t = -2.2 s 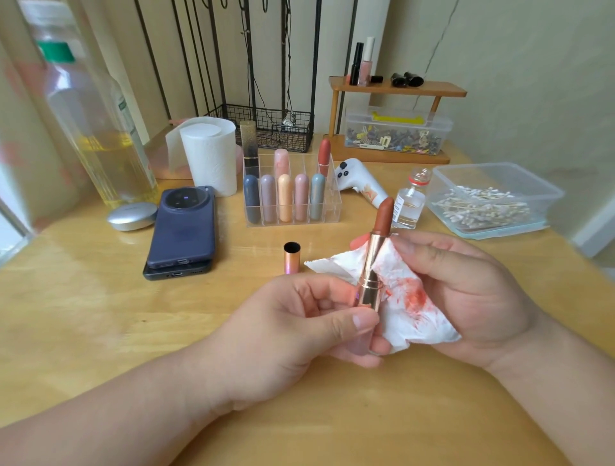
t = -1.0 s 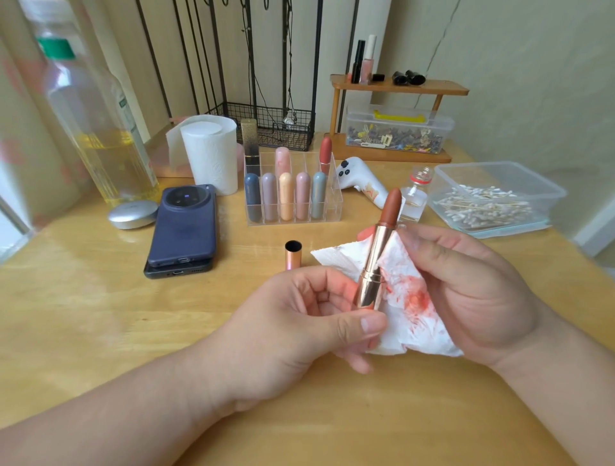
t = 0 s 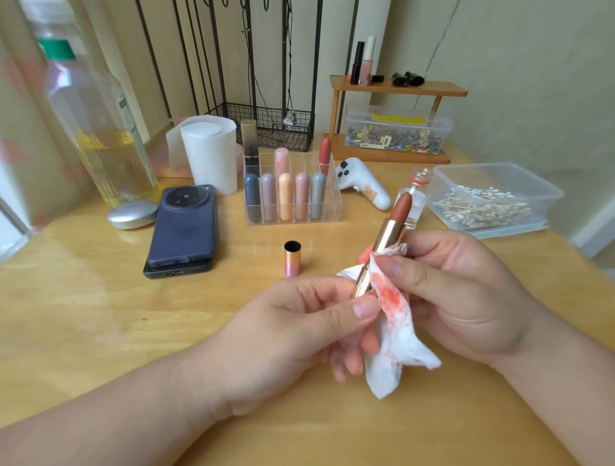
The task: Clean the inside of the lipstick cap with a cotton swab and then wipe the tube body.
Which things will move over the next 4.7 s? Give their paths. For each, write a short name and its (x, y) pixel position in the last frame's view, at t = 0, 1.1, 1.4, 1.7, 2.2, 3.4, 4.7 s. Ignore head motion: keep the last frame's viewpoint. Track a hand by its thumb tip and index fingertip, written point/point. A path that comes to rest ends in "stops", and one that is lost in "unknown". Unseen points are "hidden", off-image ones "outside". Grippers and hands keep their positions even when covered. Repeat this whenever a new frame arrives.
rose-gold lipstick tube with frosted pink base: (368, 275) (361, 255) (365, 260) (359, 260) (358, 289) (266, 232) (311, 261)
metallic pink-purple lipstick cap: (292, 258) (292, 258) (292, 258) (292, 258) (292, 258) (292, 258) (369, 241)
red-stained white tissue: (392, 317) (372, 292) (376, 294) (371, 288) (380, 305) (340, 295) (336, 303)
left hand: (383, 309)/(378, 333) (351, 277)/(345, 296) (352, 266)/(355, 323) (337, 258)/(335, 308) (346, 266)/(328, 339) (305, 260)/(291, 238) (327, 273)/(295, 287)
right hand: (373, 265)/(359, 279) (391, 250)/(372, 253) (391, 251)/(372, 251) (395, 252)/(375, 243) (403, 257)/(380, 245) (383, 293)/(383, 292) (395, 233)/(393, 237)

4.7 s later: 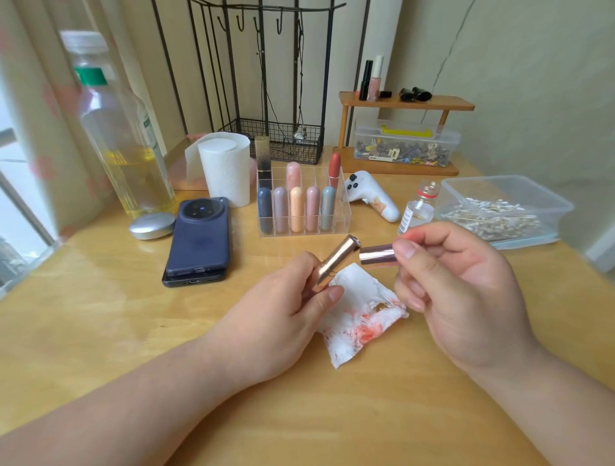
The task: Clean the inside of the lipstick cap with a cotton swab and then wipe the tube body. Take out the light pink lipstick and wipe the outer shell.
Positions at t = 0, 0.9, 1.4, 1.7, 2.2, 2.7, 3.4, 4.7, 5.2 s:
rose-gold lipstick tube with frosted pink base: (322, 272) (333, 280) (321, 265) (315, 197) (324, 156) (319, 172) stops
metallic pink-purple lipstick cap: (379, 255) (375, 252) (359, 238) (347, 166) (331, 129) (325, 145) stops
translucent light pink lipstick cap: (293, 171) (293, 171) (293, 171) (293, 171) (293, 171) (293, 171) (295, 145) (287, 242) (237, 212)
left hand: (337, 284)/(306, 297) (351, 283)/(336, 289) (343, 271)/(331, 266) (297, 231)/(284, 197) (287, 231)/(287, 227) (272, 225)/(274, 229) (275, 230)/(273, 229) (307, 244)/(291, 241) (253, 204)/(250, 210)
right hand: (403, 246)/(401, 250) (371, 250)/(375, 219) (335, 254)/(351, 193) (326, 183)/(339, 148) (323, 136)/(320, 95) (310, 146)/(308, 116) (297, 134)/(288, 121) (352, 238)/(362, 238) (291, 155)/(277, 123)

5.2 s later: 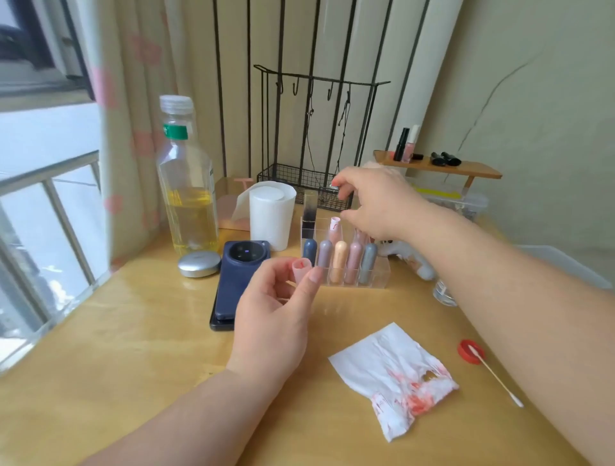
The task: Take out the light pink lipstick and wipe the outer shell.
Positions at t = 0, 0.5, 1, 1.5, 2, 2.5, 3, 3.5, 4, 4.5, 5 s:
red-stained white tissue: (395, 377) (395, 377) (395, 377) (395, 377) (395, 377) (395, 377) (395, 384) (455, 378) (470, 406) (458, 393) (497, 421)
translucent light pink lipstick cap: (302, 269) (307, 273) (310, 275) (312, 276) (304, 274) (319, 288) (368, 349) (406, 372) (415, 383) (417, 398) (430, 414)
light pink lipstick body: (334, 231) (334, 231) (332, 230) (332, 229) (352, 244) (350, 322) (365, 322) stops
left hand: (319, 264)/(311, 266) (322, 271)/(315, 273) (325, 274)/(318, 277) (326, 272)/(319, 277) (318, 267)/(312, 269) (332, 281)/(326, 280) (387, 360)/(365, 348) (435, 404)/(407, 369) (444, 412)/(414, 379) (439, 418)/(428, 395) (431, 403)/(437, 441)
right hand: (341, 212)/(330, 182) (334, 220)/(325, 198) (332, 223)/(320, 189) (334, 217)/(321, 180) (361, 231)/(353, 185) (346, 312)/(331, 270) (410, 360)/(395, 316) (477, 335)/(446, 286) (436, 366)/(404, 352) (446, 386)/(446, 382) (459, 411)/(457, 385)

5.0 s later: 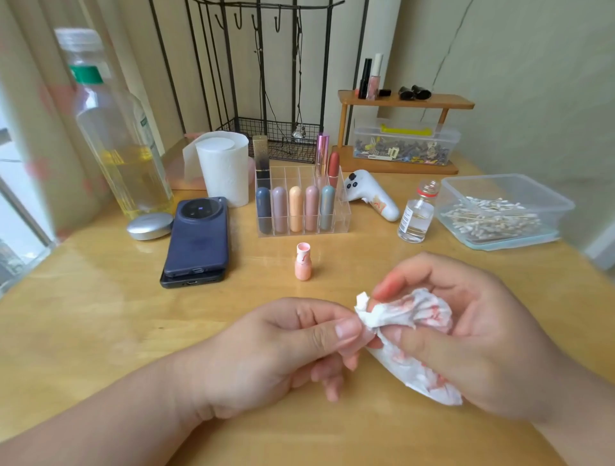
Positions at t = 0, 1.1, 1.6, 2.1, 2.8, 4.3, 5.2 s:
red-stained white tissue: (411, 331) (394, 319) (394, 322) (386, 312) (395, 296) (393, 326) (398, 334)
translucent light pink lipstick cap: (359, 336) (352, 310) (348, 297) (349, 309) (357, 288) (345, 295) (352, 292)
left hand: (361, 327)/(364, 360) (353, 298)/(372, 342) (350, 304)/(350, 317) (349, 284)/(342, 338) (352, 273)/(351, 311) (350, 299)/(337, 310) (359, 300)/(350, 300)
right hand: (387, 331)/(381, 305) (363, 321)/(348, 265) (354, 322)/(345, 277) (354, 321)/(355, 226) (368, 302)/(371, 219) (353, 304)/(345, 265) (365, 303)/(348, 280)

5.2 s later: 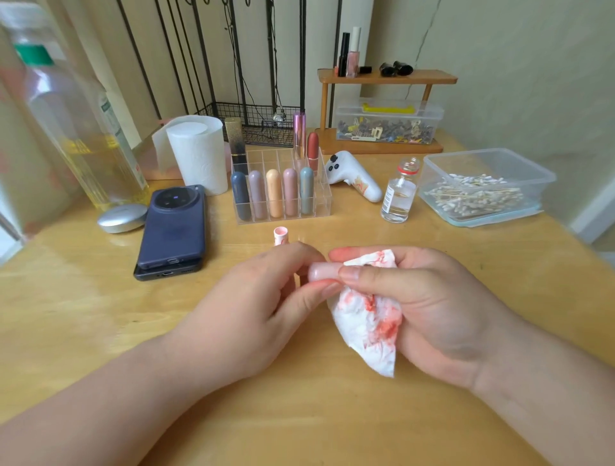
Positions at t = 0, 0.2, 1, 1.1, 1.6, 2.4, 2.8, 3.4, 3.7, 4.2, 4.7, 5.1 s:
red-stained white tissue: (369, 312) (353, 297) (347, 308) (350, 309) (348, 303) (356, 310) (349, 306) (352, 301) (360, 310) (358, 311) (369, 294) (369, 303)
translucent light pink lipstick cap: (326, 273) (316, 274) (307, 280) (309, 281) (319, 276) (321, 282) (313, 286) (323, 276) (322, 281) (324, 281) (301, 286) (312, 298)
left hand: (333, 281)/(326, 282) (316, 255)/(324, 315) (323, 274)/(309, 293) (320, 281)/(306, 291) (315, 266)/(311, 307) (330, 296)/(325, 285) (330, 290)/(321, 307) (316, 271)/(321, 300) (328, 292)/(332, 287) (332, 297)/(328, 279) (310, 308)/(297, 275) (336, 313)/(328, 295)
right hand: (338, 283)/(323, 261) (330, 279)/(319, 259) (323, 292)/(314, 258) (324, 293)/(316, 254) (336, 281)/(328, 240) (345, 283)/(317, 265) (341, 283)/(323, 235) (340, 278)/(331, 228) (344, 283)/(328, 236) (344, 278)/(331, 243) (375, 262)/(351, 237) (362, 270)/(350, 250)

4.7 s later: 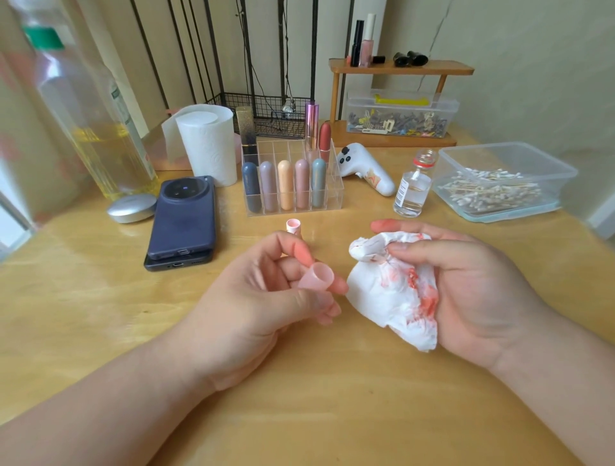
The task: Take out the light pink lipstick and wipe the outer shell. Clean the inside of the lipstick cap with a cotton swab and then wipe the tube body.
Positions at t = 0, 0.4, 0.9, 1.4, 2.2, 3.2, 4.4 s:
red-stained white tissue: (395, 288) (391, 298) (383, 295) (374, 286) (386, 324) stops
translucent light pink lipstick cap: (316, 280) (328, 292) (320, 290) (317, 278) (353, 316) (337, 277) (339, 284)
cotton swab: hidden hidden hidden hidden (448, 275) (464, 233) (463, 232)
left hand: (326, 302)/(312, 268) (352, 308)/(345, 289) (337, 300)/(324, 295) (336, 289)/(316, 285) (375, 331)/(362, 312) (347, 290)/(353, 280) (351, 300)/(353, 286)
right hand: (394, 256)/(367, 230) (378, 264)/(365, 243) (364, 264)/(371, 235) (350, 289)/(347, 239) (442, 253)/(458, 252) (453, 233)/(462, 241) (451, 233)/(457, 239)

